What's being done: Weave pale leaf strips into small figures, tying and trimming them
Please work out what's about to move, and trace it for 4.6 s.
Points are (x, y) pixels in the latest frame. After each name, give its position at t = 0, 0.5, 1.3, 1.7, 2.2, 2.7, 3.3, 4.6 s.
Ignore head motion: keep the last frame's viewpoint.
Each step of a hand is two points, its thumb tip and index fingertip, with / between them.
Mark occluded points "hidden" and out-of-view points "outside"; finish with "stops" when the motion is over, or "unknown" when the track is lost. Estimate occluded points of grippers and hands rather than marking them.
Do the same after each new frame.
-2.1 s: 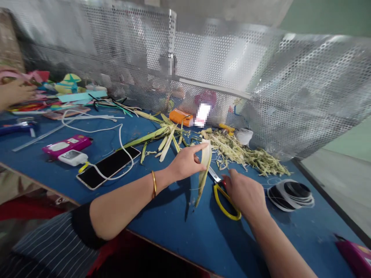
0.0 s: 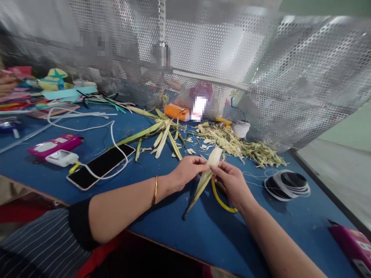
pale tapered leaf strip with dark tip: (205, 178) (204, 177) (202, 169) (204, 178) (219, 185) (201, 183) (199, 176) (210, 188)
left hand: (210, 167)/(208, 170) (212, 167)/(210, 171) (200, 160)/(200, 163) (187, 148)/(188, 149) (198, 155)/(200, 158) (217, 178)/(216, 185) (212, 168)/(213, 174) (211, 172)/(206, 176)
right hand: (210, 166)/(211, 171) (208, 166)/(210, 174) (212, 167)/(209, 169) (249, 191)/(247, 196) (226, 163)/(228, 167) (217, 164)/(216, 163) (237, 152)/(233, 154) (214, 165)/(212, 162)

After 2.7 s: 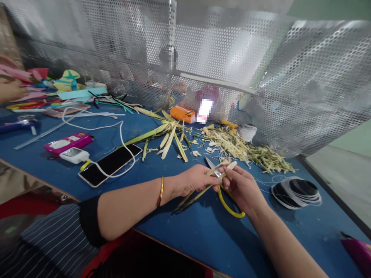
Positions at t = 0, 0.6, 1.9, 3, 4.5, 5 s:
pale tapered leaf strip with dark tip: (208, 185) (206, 179) (216, 191) (221, 170) (243, 161) (253, 150)
left hand: (224, 181)/(223, 188) (218, 171)/(220, 177) (218, 175)/(213, 179) (218, 173)/(217, 181) (211, 166)/(209, 173) (202, 154)/(201, 152)
right hand: (224, 167)/(223, 166) (245, 156)/(240, 157) (222, 168)/(219, 165) (232, 162)/(228, 167) (273, 152)/(276, 158) (280, 152)/(280, 154)

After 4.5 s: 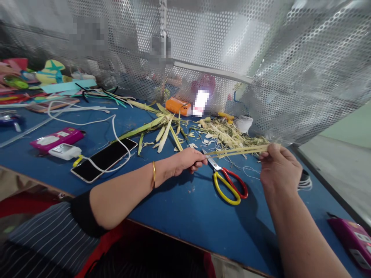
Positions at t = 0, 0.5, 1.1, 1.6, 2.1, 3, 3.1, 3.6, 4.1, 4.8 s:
pale tapered leaf strip with dark tip: (239, 151) (248, 140) (198, 170) (191, 181) (191, 191) stops
pale yellow-green leaf strip: hidden hidden hidden (178, 141) (177, 136) (203, 135) (202, 136) (205, 138) (205, 140) (203, 142)
left hand: (207, 158)/(205, 165) (198, 146)/(197, 144) (187, 142)/(186, 143) (178, 141)/(175, 147) (179, 142)/(177, 144) (204, 146)/(202, 147) (205, 148)/(202, 149) (207, 146)/(203, 148) (205, 149)/(201, 148) (207, 151)/(203, 153)
right hand: (268, 141)/(270, 147) (274, 141)/(274, 143) (197, 190)/(197, 194) (181, 226)/(189, 216) (190, 204)/(189, 190) (206, 145)/(205, 154) (209, 147)/(206, 156) (211, 149)/(207, 151) (208, 153)/(208, 157) (209, 152)/(208, 157)

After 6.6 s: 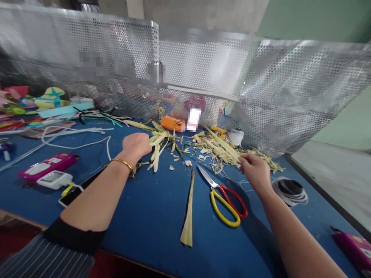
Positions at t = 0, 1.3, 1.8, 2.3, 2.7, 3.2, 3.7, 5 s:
scissors with yellow and red handles: (222, 196) (222, 196) (222, 196) (219, 195) (216, 181) (224, 172) (219, 176) (225, 174)
pale yellow-green leaf strip: (226, 150) (206, 167) (203, 174) (193, 158) (189, 152) (195, 139) (197, 148) (194, 135)
broad pale leaf piece: (158, 139) (156, 148) stops
left hand: (148, 147)/(146, 147) (201, 166)/(195, 171) (203, 172)/(201, 178) (190, 159)/(188, 165) (188, 152)/(185, 159) (194, 140)/(193, 146) (198, 149)/(198, 155) (196, 133)/(196, 140)
right hand: (239, 158)/(238, 160) (212, 166)/(215, 174) (205, 168)/(209, 180) (227, 199)/(219, 190) (223, 186)/(213, 171) (212, 173)/(214, 165) (208, 175)/(209, 169) (217, 172)/(220, 167)

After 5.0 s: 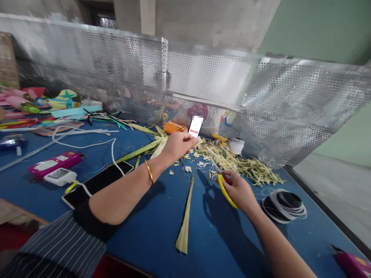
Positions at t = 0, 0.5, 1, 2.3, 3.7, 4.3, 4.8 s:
pale yellow-green leaf strip: (196, 141) (202, 171) (214, 176) (204, 205) (263, 178) (211, 201) (213, 200)
narrow pale leaf strip: hidden hidden hidden hidden (176, 172) (203, 201) (206, 234)
left hand: (198, 140)/(197, 147) (204, 170)/(199, 173) (203, 178)/(203, 180) (215, 181)/(212, 187) (180, 157)/(180, 162) (209, 178)/(205, 179) (209, 174)/(205, 180)
right hand: (216, 179)/(220, 175) (214, 177)/(216, 175) (226, 171)/(225, 175) (208, 183)/(210, 191) (265, 165)/(269, 172) (208, 182)/(208, 188) (202, 186)/(209, 194)

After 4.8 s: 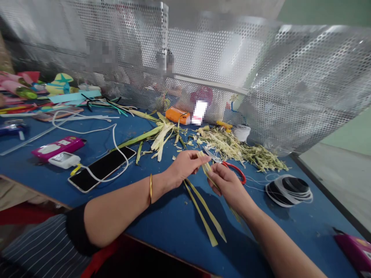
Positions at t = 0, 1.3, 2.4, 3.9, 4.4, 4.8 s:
pale tapered leaf strip with dark tip: (202, 215) (202, 215) (202, 215) (202, 215) (202, 215) (210, 200)
pale yellow-green leaf strip: (216, 184) (205, 168) (210, 163) (221, 164) (190, 136) (190, 138)
narrow pale leaf strip: (209, 212) (209, 212) (209, 212) (209, 212) (209, 212) (207, 192)
left hand: (212, 158)/(209, 165) (200, 156)/(205, 146) (212, 170)/(215, 176) (223, 179)/(215, 189) (194, 145)/(193, 152) (194, 146)/(194, 153)
right hand: (205, 170)/(211, 178) (224, 172)/(220, 174) (216, 162)/(215, 164) (212, 166)/(215, 175) (197, 196)/(207, 196) (204, 185)/(209, 187)

